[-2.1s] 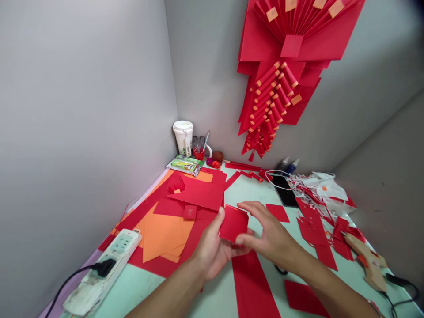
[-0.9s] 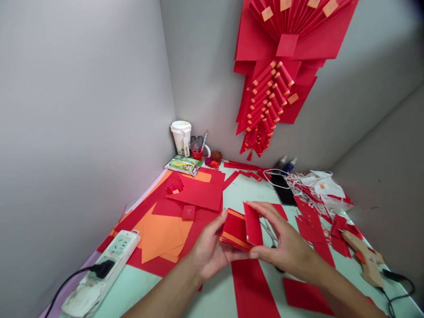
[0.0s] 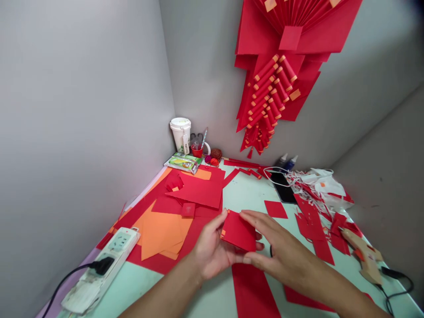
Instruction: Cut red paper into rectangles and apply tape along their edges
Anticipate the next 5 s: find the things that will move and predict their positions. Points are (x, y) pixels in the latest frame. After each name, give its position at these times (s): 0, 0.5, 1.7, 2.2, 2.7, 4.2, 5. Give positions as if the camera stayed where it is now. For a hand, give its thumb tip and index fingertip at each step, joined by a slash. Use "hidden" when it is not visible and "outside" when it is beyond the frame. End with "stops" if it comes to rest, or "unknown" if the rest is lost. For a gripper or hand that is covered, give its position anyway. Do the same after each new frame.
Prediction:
stack of red paper squares: (238, 231) (237, 231) (235, 223) (229, 217) (229, 219) (242, 235) (245, 237)
single red paper square: (276, 209) (276, 209) (273, 208) (273, 208) (273, 207) (247, 237) (250, 239)
left hand: (228, 210)/(254, 222) (246, 230)/(251, 228) (224, 209)/(246, 218) (221, 205)/(241, 211) (221, 205)/(242, 211) (250, 237)/(263, 238) (238, 228)/(257, 230)
right hand: (249, 253)/(239, 216) (247, 249)/(235, 219) (280, 213)/(268, 203) unknown

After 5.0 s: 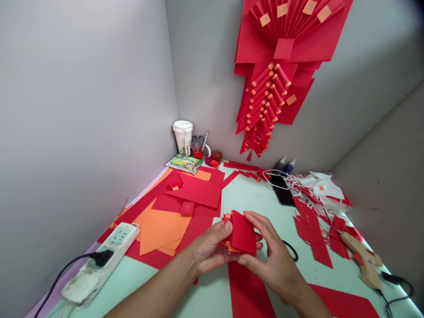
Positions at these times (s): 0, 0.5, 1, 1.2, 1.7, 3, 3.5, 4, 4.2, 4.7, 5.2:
stack of red paper squares: (240, 233) (236, 234) (234, 235) (234, 234) (233, 235) (231, 231) (231, 228) (224, 221) (223, 222) (221, 218) (224, 220)
curled red paper with orange edges: (262, 175) (262, 175) (262, 175) (262, 175) (262, 175) (262, 171) (256, 170) (238, 219) (240, 223) (247, 230) (249, 233)
left hand: (232, 222)/(252, 226) (230, 212)/(253, 226) (230, 209)/(250, 226) (230, 210)/(249, 226) (236, 213)/(248, 225) (240, 229)/(246, 230) (242, 226)/(246, 229) (245, 231)/(232, 206) (240, 225)/(235, 210) (235, 216)/(237, 217) (238, 220)/(238, 219)
right hand: (242, 252)/(244, 217) (241, 247)/(239, 221) (239, 255)/(236, 224) (240, 254)/(237, 228) (236, 257)/(233, 232) (257, 170)/(258, 165) (255, 165)/(255, 165) (244, 214)/(239, 207) (246, 218)/(244, 213) (261, 226)/(257, 222) (265, 233)/(259, 222)

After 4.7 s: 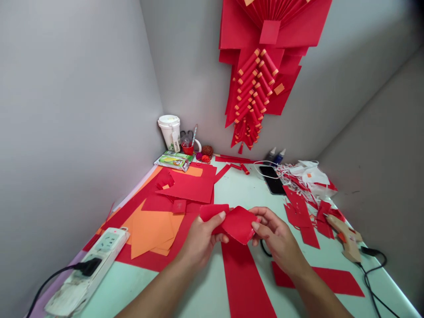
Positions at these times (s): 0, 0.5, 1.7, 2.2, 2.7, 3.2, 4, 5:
stack of red paper squares: (213, 215) (216, 217) (224, 221) (224, 222) (222, 220) (222, 219) (224, 223) (233, 233)
curled red paper with orange edges: (239, 224) (242, 227) (249, 243) (251, 241) (248, 237) (250, 237) (253, 235) (248, 253)
left hand: (227, 212)/(229, 212) (230, 215)/(230, 214) (240, 224)/(239, 231) (239, 224)/(238, 231) (241, 224)/(239, 227) (239, 224)/(238, 225) (234, 222)/(236, 225) (241, 239)/(245, 229)
right hand: (253, 220)/(249, 216) (256, 226)/(251, 215) (255, 227)/(253, 228) (257, 224)/(253, 227) (254, 221)/(252, 224) (255, 221)/(251, 223) (259, 219)/(257, 221) (248, 238)/(245, 240)

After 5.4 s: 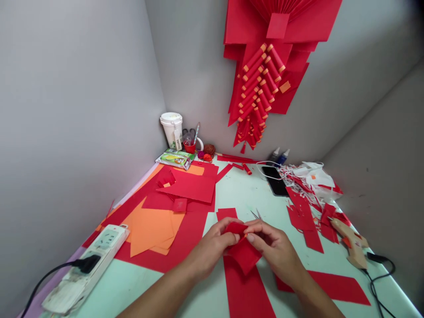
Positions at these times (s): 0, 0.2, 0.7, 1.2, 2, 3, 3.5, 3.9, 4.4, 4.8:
stack of red paper squares: (235, 231) (237, 221) (240, 184) (245, 186) stops
curled red paper with orange edges: (246, 254) (252, 241) (249, 189) (253, 235) (243, 225) (276, 211) stops
long red paper strip: (246, 287) (246, 287) (246, 287) (246, 287) (246, 287) (244, 282) (243, 302) outside (236, 313) (235, 298)
left hand: (240, 239)/(244, 227) (240, 229)/(243, 221) (234, 219)/(230, 216) (248, 231)/(242, 232) (241, 221)/(238, 222) outside/(259, 302) outside outside outside/(222, 300) outside/(240, 308)
right hand: (248, 235)/(243, 237) (253, 219)/(250, 221) (249, 176)/(248, 177) (256, 219)/(254, 222) (263, 234)/(259, 232) (274, 267)/(266, 248) outside unknown

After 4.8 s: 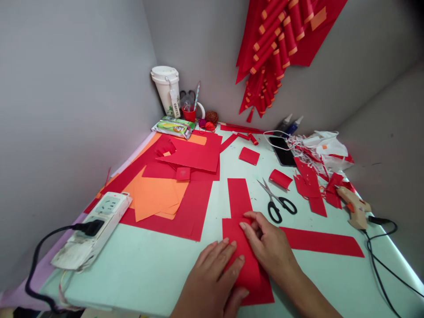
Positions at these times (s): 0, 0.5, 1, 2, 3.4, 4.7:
left hand: (239, 286)/(245, 262) (245, 286)/(248, 259) (247, 288)/(248, 258) (253, 285)/(250, 259) (251, 293)/(250, 264) (238, 222)/(238, 225)
right hand: (245, 224)/(244, 219) (251, 231)/(247, 221) (252, 232)/(247, 221) (254, 224)/(250, 221) (251, 226)/(248, 223) (248, 226)/(250, 225)

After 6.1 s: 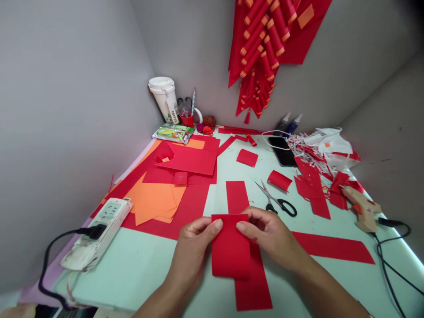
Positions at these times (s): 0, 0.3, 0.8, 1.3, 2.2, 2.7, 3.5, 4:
long red paper strip: (231, 247) (232, 250) (240, 244) (253, 230) (253, 230) (252, 225) (233, 206) (232, 206)
left hand: (222, 221)/(224, 226) (229, 229)/(228, 237) (237, 235)/(234, 244) (239, 242)/(236, 253) (239, 243)/(229, 255) (235, 238)/(220, 256) (222, 230)/(212, 251) (222, 230)/(210, 252)
right hand: (237, 222)/(240, 230) (236, 226)/(234, 226) (245, 215)/(243, 222) (265, 199)/(262, 205) (264, 196)/(261, 202) (267, 195)/(263, 192) (227, 239)/(231, 234) (237, 236)/(239, 231)

